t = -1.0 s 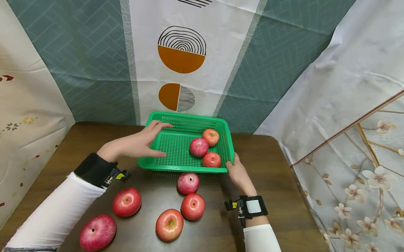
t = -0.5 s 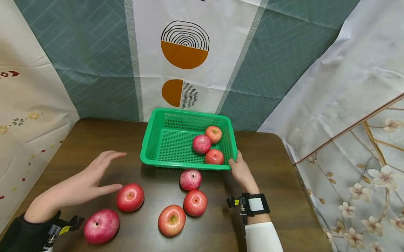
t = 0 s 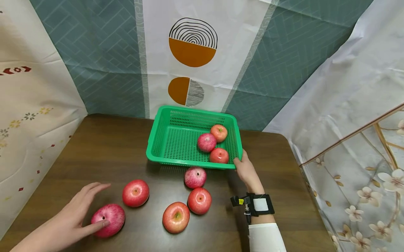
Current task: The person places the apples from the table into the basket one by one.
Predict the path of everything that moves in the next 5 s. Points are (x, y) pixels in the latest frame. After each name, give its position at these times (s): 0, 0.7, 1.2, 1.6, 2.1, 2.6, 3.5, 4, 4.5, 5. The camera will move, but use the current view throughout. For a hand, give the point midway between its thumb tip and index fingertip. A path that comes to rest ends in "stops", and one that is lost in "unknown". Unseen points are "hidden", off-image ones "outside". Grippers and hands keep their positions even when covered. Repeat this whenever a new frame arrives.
dark pink speckled apple: (108, 220) (109, 221) (108, 221) (108, 219) (107, 211) (114, 200) (144, 174) (170, 146) (185, 130) (193, 128)
left hand: (107, 205) (118, 222) (114, 222) (114, 220) (113, 211) (120, 200) (149, 176) (174, 150) (188, 133) (195, 132)

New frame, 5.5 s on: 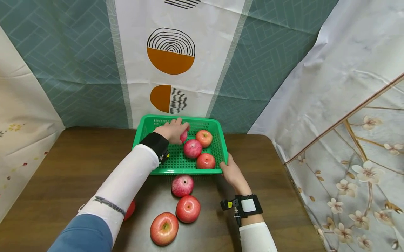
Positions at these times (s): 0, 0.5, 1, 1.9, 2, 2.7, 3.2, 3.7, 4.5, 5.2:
left hand: (182, 137) (181, 137) (182, 137) (186, 137) (185, 138) (185, 140) (185, 140) (183, 137) (175, 133) (164, 137)

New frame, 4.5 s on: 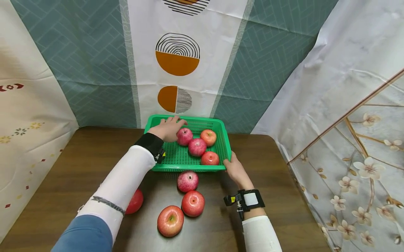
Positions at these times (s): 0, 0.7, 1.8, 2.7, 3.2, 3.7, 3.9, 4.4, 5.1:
left hand: (180, 131) (171, 134) (134, 176) (145, 200) (142, 204) (141, 204) (141, 204) (140, 203) (138, 202)

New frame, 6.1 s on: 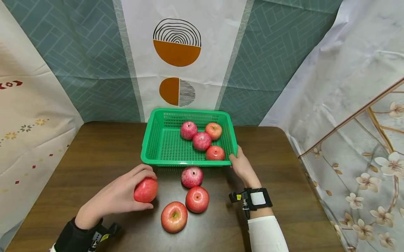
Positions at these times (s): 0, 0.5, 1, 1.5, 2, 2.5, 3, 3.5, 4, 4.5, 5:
red apple: (145, 190) (151, 182) (153, 180) (170, 151) (185, 146) (186, 151) (190, 151) stops
left hand: (153, 195) (159, 188) (162, 184) (178, 154) (191, 145) (192, 153) (197, 155) (197, 156) stops

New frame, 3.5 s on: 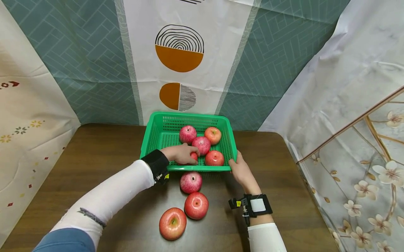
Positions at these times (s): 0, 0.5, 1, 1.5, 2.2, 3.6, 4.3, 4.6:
left hand: (196, 161) (197, 162) (199, 163) (199, 162) (198, 160) (173, 164) (178, 210) (183, 226)

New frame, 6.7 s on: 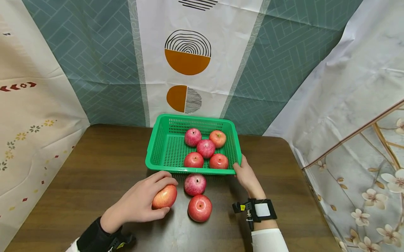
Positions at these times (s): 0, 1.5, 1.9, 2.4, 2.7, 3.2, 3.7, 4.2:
orange-red apple: (163, 197) (177, 142) (178, 144) (182, 148) stops
left hand: (171, 198) (184, 143) (183, 144) (184, 152) (180, 153) (183, 153) stops

